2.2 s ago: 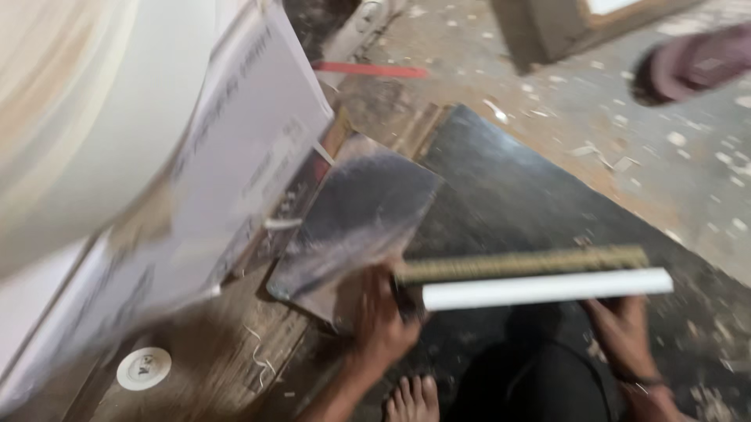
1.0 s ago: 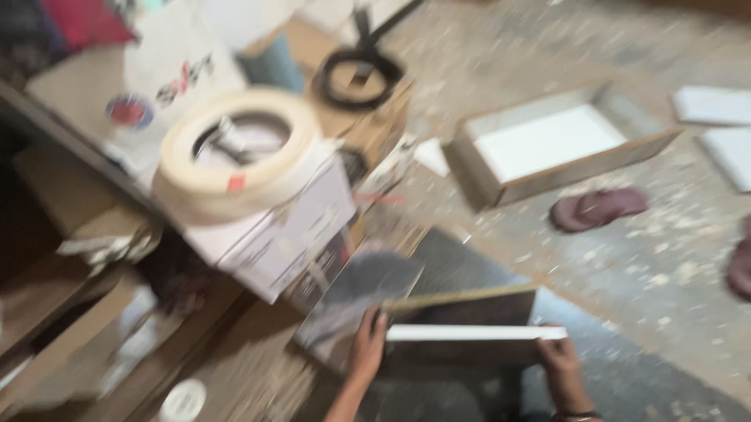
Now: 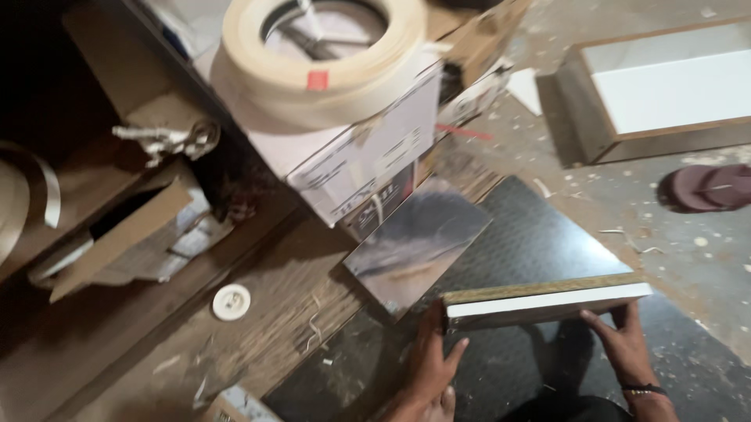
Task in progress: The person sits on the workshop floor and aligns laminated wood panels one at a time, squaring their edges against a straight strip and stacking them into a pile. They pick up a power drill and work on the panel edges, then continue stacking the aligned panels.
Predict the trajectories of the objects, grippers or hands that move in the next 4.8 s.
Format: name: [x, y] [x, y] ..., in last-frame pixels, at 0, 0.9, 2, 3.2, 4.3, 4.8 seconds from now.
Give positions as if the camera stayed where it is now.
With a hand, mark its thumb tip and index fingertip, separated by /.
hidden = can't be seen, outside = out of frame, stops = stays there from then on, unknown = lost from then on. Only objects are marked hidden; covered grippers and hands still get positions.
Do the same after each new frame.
pair of marble-patterned laminated panels: [542, 305] [442, 250] [432, 242] [421, 237] [421, 237] hidden
pair of marble-patterned laminated panels: hidden hidden hidden outside [661, 365] [469, 246]
left hand: [465, 339]/[438, 302] [388, 302]/[381, 308] [352, 268]/[342, 260] outside [565, 406]/[545, 333] [376, 258]/[373, 248]
right hand: [585, 314]/[613, 285] [469, 220]/[493, 198] [442, 267]/[476, 241] outside [738, 374]/[734, 364] [507, 249]/[509, 245]

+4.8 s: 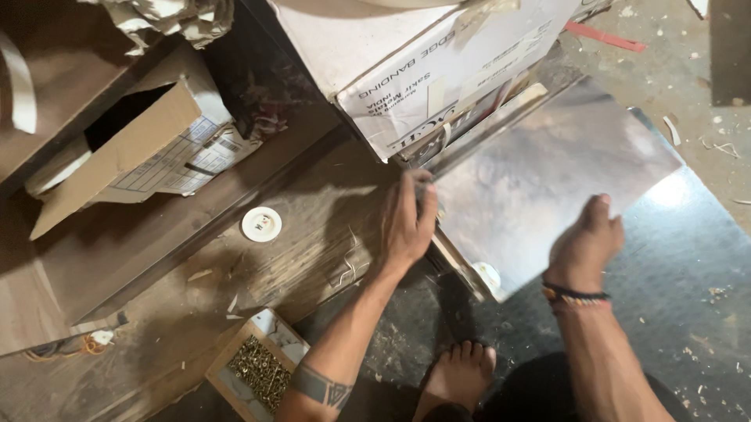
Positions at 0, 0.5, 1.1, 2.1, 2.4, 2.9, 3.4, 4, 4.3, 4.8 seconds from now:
pair of marble-patterned laminated panels: [549, 188] [532, 175] [536, 169] [518, 177] [510, 177] [477, 166] [497, 159] stops
left hand: [432, 191]/[429, 177] [404, 209]/[394, 184] [420, 210]/[397, 178] [410, 222]/[416, 196] [404, 220]/[408, 199] [403, 211]/[394, 192] [485, 326]/[485, 338] outside outside outside
right hand: [602, 198]/[603, 192] [586, 189]/[583, 185] [583, 183]/[584, 179] [542, 203]/[581, 179] [518, 210]/[582, 189] [570, 276]/[599, 248] outside outside outside outside

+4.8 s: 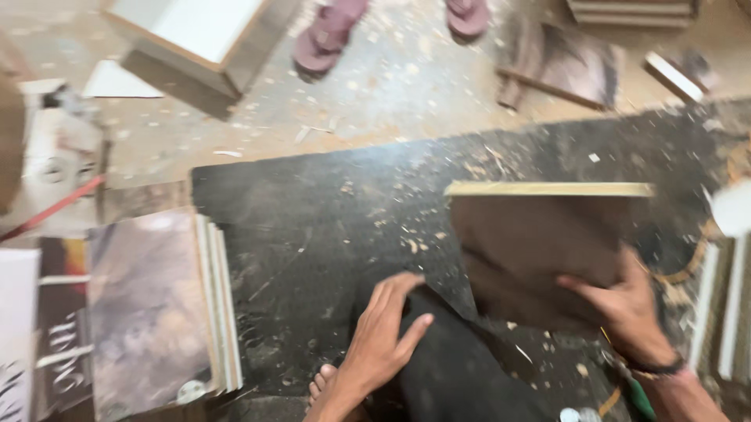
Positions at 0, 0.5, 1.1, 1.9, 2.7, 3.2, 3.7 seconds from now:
pair of marble-patterned laminated panels: [542, 258] [462, 254] [428, 249] [434, 243] [494, 235] [375, 230] [162, 271]
left hand: [432, 316]/[419, 274] [385, 322]/[363, 264] [357, 267]/[377, 249] [353, 292]/[378, 255] [424, 309]/[391, 263] [367, 286]/[344, 257] [145, 281]/[149, 290]
right hand: [563, 285]/[576, 253] [480, 286]/[483, 248] [560, 248]/[540, 232] [530, 256]/[534, 211] [505, 250]/[484, 242] [461, 202]/[455, 202] [244, 249]/[263, 239]

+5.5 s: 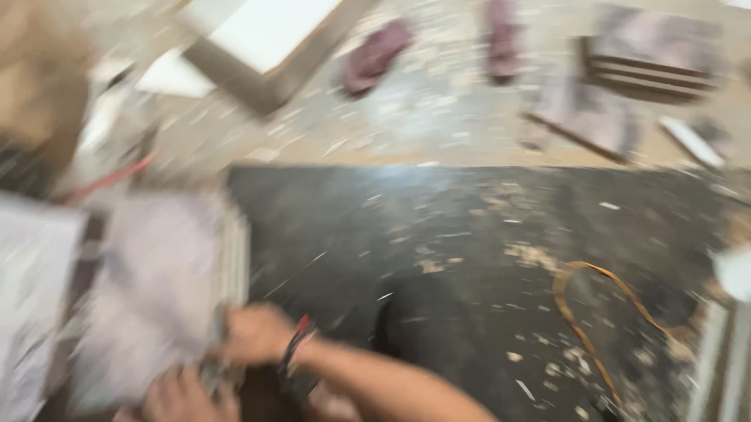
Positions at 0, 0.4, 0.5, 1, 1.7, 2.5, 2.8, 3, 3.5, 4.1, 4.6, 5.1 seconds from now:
pair of marble-patterned laminated panels: hidden outside outside outside outside outside outside outside outside [698, 257] [523, 183] [467, 182]
pair of marble-patterned laminated panels: hidden hidden hidden hidden outside outside outside outside outside [677, 358] [545, 268] [523, 260]
stack of laminated panels: [725, 363] [725, 363] [725, 363] [725, 363] [725, 363] [725, 363] [725, 363] [725, 363] outside [642, 366] [539, 296] [532, 285]
left hand: [221, 334]/[193, 338] [410, 332]/[404, 321] [442, 336]/[438, 324] outside [583, 387]/[580, 382] outside/[722, 326] outside/[708, 332] outside/[703, 334] outside/[700, 333] [655, 331]/[608, 266] [520, 261]/[465, 219] [506, 253]/[441, 227]
right hand: [208, 354]/[235, 333] [432, 291]/[417, 286] [546, 308]/[527, 300] outside outside outside outside outside outside [639, 352]/[667, 329] [537, 245]/[543, 240] [523, 213]/[513, 208]

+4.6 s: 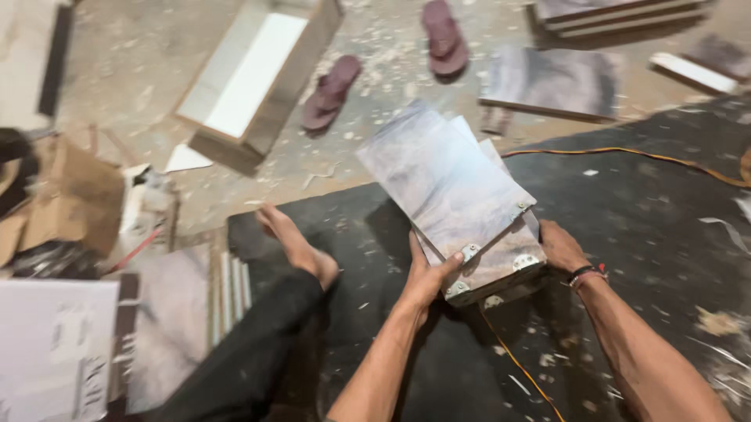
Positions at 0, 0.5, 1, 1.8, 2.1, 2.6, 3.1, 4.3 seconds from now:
pair of marble-patterned laminated panels: [444, 182] [413, 189] [414, 189] [427, 196] [423, 198] [266, 207] [187, 309] [165, 320]
pair of marble-patterned laminated panels: [495, 258] [477, 253] hidden hidden hidden [404, 226] stops
stack of laminated panels: [493, 287] [476, 278] [377, 242] stops
left hand: [465, 256]/[419, 224] [457, 250]/[404, 234] [465, 267]/[414, 242] [464, 266]/[418, 254] [425, 257]/[392, 243] [230, 279]/[223, 252] [158, 375]/[148, 355] [150, 387]/[142, 386]
right hand: [513, 232]/[526, 224] [493, 203]/[487, 199] [482, 198]/[474, 157] [488, 204]/[502, 185] [486, 190]/[493, 187] [299, 259]/[301, 243] [217, 342]/[227, 331] [213, 356]/[245, 347]

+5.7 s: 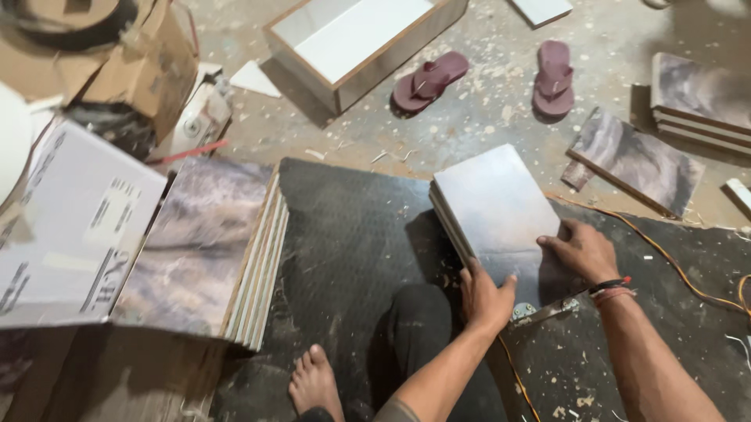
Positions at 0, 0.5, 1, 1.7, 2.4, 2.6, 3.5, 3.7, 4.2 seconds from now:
pair of marble-patterned laminated panels: [505, 229] [490, 229] [368, 185] [233, 219] [202, 225] [198, 226] [194, 224] stops
pair of marble-patterned laminated panels: hidden hidden [440, 258] [440, 258] [440, 258] [440, 258] [429, 246] [425, 246] [377, 211]
left hand: [511, 278]/[467, 257] [468, 252]/[436, 249] [316, 200]/[304, 196] [172, 243]/[164, 244] [245, 261]/[220, 239] [239, 279]/[219, 245] [236, 258]/[210, 243] stops
right hand: [539, 239]/[556, 229] [535, 241]/[543, 227] [397, 234]/[414, 217] [248, 266]/[276, 248] [240, 307]/[241, 267] [238, 307]/[246, 255] [457, 252]/[479, 234] [455, 254]/[471, 231] [402, 217]/[417, 190]

